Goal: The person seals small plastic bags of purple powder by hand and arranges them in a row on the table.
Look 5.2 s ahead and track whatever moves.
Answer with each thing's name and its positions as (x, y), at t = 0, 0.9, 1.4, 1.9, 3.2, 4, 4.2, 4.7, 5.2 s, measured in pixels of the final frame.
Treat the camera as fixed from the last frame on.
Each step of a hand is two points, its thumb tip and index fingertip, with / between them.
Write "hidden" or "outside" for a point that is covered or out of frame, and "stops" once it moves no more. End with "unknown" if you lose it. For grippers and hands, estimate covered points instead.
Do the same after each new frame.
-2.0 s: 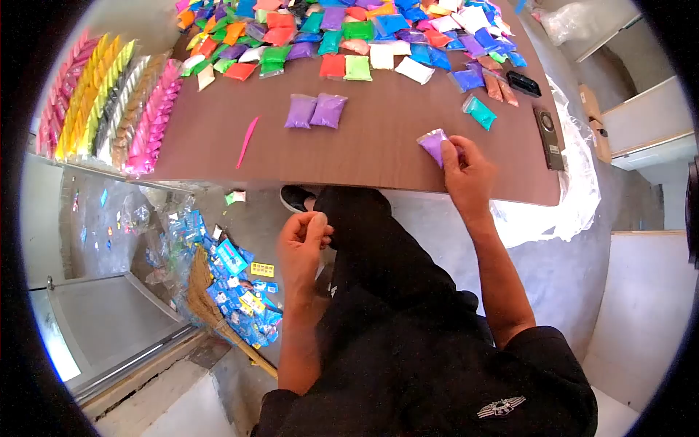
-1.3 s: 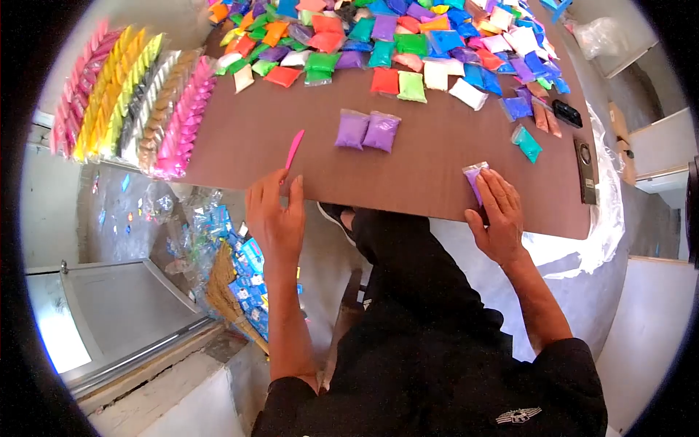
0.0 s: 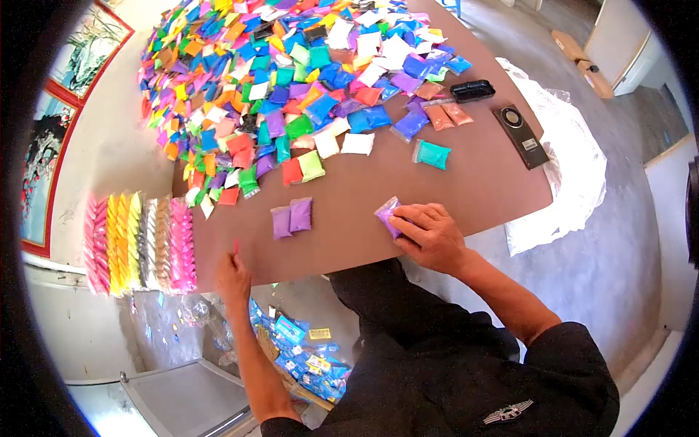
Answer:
pink plastic knife: (235, 257) (374, 212) (380, 214) (378, 227) (386, 224) (376, 217) (372, 226) (366, 243) (304, 252)
left hand: (238, 256)/(237, 258) (373, 209)/(367, 214) (377, 213)/(372, 217) (372, 227)/(368, 230) (388, 220)/(379, 225) (375, 220)/(369, 225) (372, 229)/(368, 234) (368, 244)/(365, 250) (305, 253)/(305, 259)

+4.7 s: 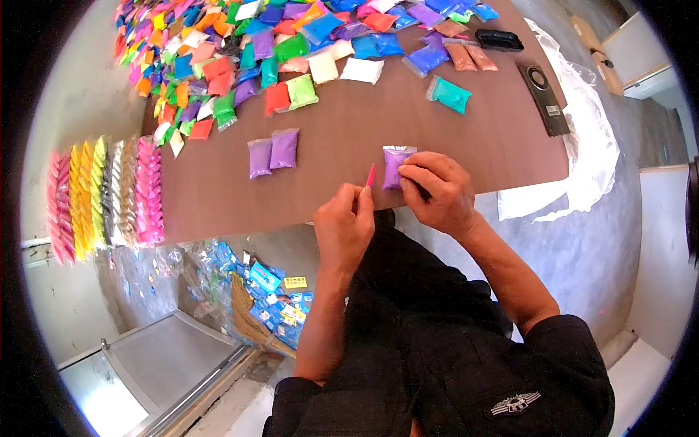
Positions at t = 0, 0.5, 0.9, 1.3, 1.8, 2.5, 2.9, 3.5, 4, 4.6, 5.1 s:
small bag of purple powder: (398, 167) (397, 166) (347, 153) (311, 142) stops
pink plastic knife: (367, 188) (291, 193) (214, 184) (213, 182) (211, 182) (211, 181) (211, 183) (227, 186) stops
small bag of purple powder: (426, 15) (426, 15) (426, 15) (426, 15) (426, 15) (424, 15) (443, 7) (410, 152) (410, 163) (400, 164) (407, 166)
left hand: (368, 189)/(363, 196) (287, 197)/(287, 204) (213, 184)/(214, 188) (211, 184)/(213, 187) (211, 185)/(213, 189) (210, 185)/(212, 190) (211, 186)/(213, 191) (223, 188)/(219, 187) (403, 178)/(392, 153) (396, 174)/(393, 171) (399, 168)/(396, 166)
right hand: (408, 178)/(407, 169) (401, 184)/(406, 171) (346, 173)/(348, 157) (308, 159)/(308, 143) (306, 158)/(304, 142) (418, 20)/(423, 3) (443, 12)/(444, 3) (422, 157)/(420, 143) (419, 172)/(415, 153) (420, 173)/(419, 137) (415, 175)/(417, 143)

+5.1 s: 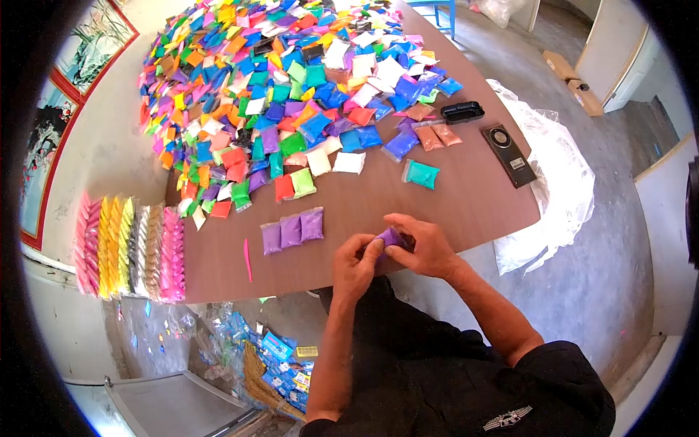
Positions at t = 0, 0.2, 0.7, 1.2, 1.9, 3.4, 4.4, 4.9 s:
right hand: (392, 245)/(390, 220) (389, 246)/(390, 226) (391, 243)/(390, 230) (395, 240)/(392, 232) (390, 235)/(389, 224) (395, 234)/(401, 231) (398, 235)/(397, 228) (396, 235)/(392, 227)

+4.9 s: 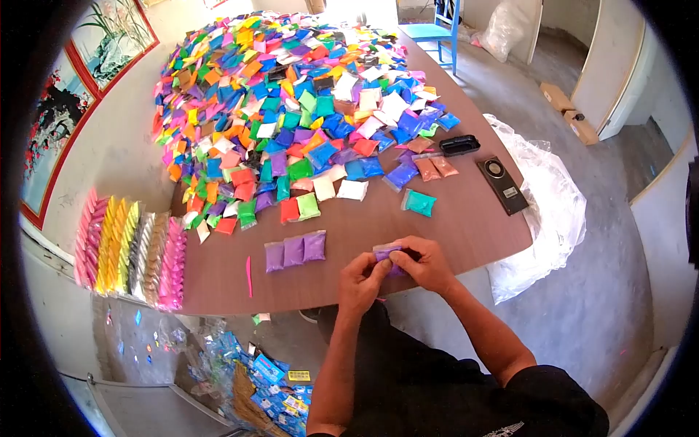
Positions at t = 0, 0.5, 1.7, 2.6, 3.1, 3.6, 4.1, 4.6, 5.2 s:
right hand: (395, 256)/(391, 249) (392, 256)/(389, 244) (392, 258)/(387, 242) (395, 257)/(390, 247) (394, 255)/(390, 249) (393, 257)/(390, 251) (394, 257)/(390, 247) (394, 255)/(392, 241) (396, 253)/(396, 233)

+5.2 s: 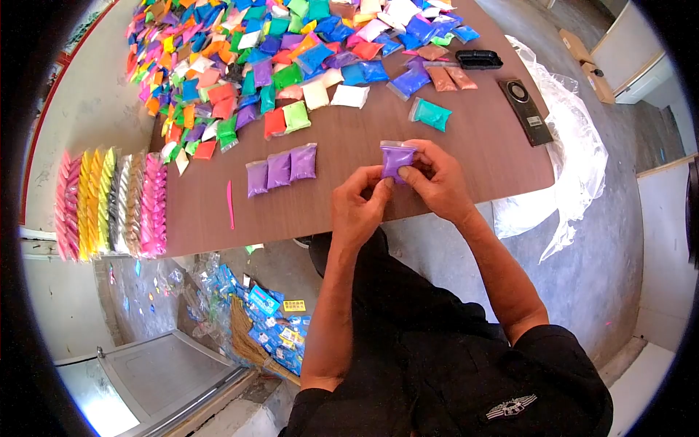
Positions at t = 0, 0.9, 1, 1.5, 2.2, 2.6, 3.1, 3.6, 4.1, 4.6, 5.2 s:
small bag of purple powder: (396, 161) (388, 162) (390, 162) (389, 167) (391, 170) (390, 175) (390, 179) (390, 173) (353, 279) (348, 288) (328, 294)
left hand: (389, 181)/(387, 174) (384, 175)/(381, 173) (386, 176)/(383, 173) (385, 178)/(384, 176) (386, 176)/(384, 173) (384, 177)/(383, 174) (382, 178)/(382, 176) (380, 190)/(377, 179) (351, 293)/(352, 290) (349, 304)/(349, 296) (325, 304)/(327, 299)
right hand: (403, 173)/(404, 147) (401, 177)/(398, 151) (400, 176)/(398, 152) (400, 175)/(396, 159) (400, 173)/(396, 160) (399, 175)/(396, 166) (399, 177)/(395, 167) (396, 184)/(391, 170) (362, 292)/(356, 283) (355, 300)/(351, 292) (335, 303)/(333, 294)

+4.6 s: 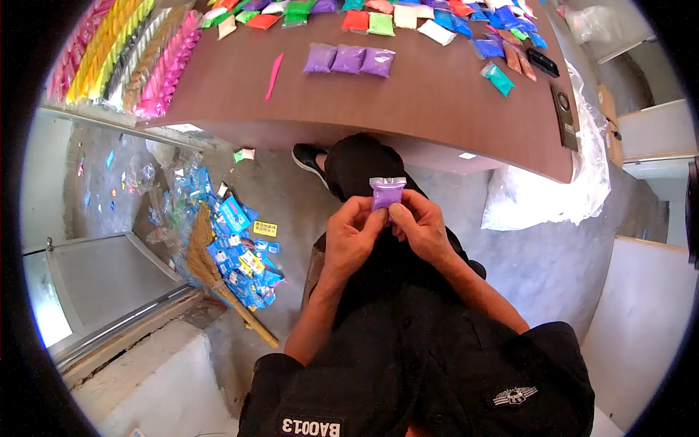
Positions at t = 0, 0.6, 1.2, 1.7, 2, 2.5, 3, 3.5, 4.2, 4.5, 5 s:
small bag of purple powder: (387, 194) (358, 196) (343, 193) (361, 199) (368, 199) (372, 201) (377, 204) (372, 192) (377, 187) (376, 189) (376, 195)
left hand: (383, 212)/(382, 205) (353, 206)/(353, 203) (341, 198)/(338, 200) (358, 203)/(357, 199) (365, 203)/(364, 200) (368, 203)/(365, 202) (371, 201)/(369, 199) (369, 204)/(368, 207) (376, 206)/(371, 199) stops
right hand: (392, 208)/(386, 201) (366, 207)/(362, 199) (351, 200)/(349, 192) (370, 205)/(365, 198) (378, 203)/(373, 195) (383, 204)/(377, 195) (387, 208)/(380, 199) (386, 202)/(379, 189) (388, 199)/(382, 183) (387, 201)/(380, 186) (385, 203)/(382, 198)

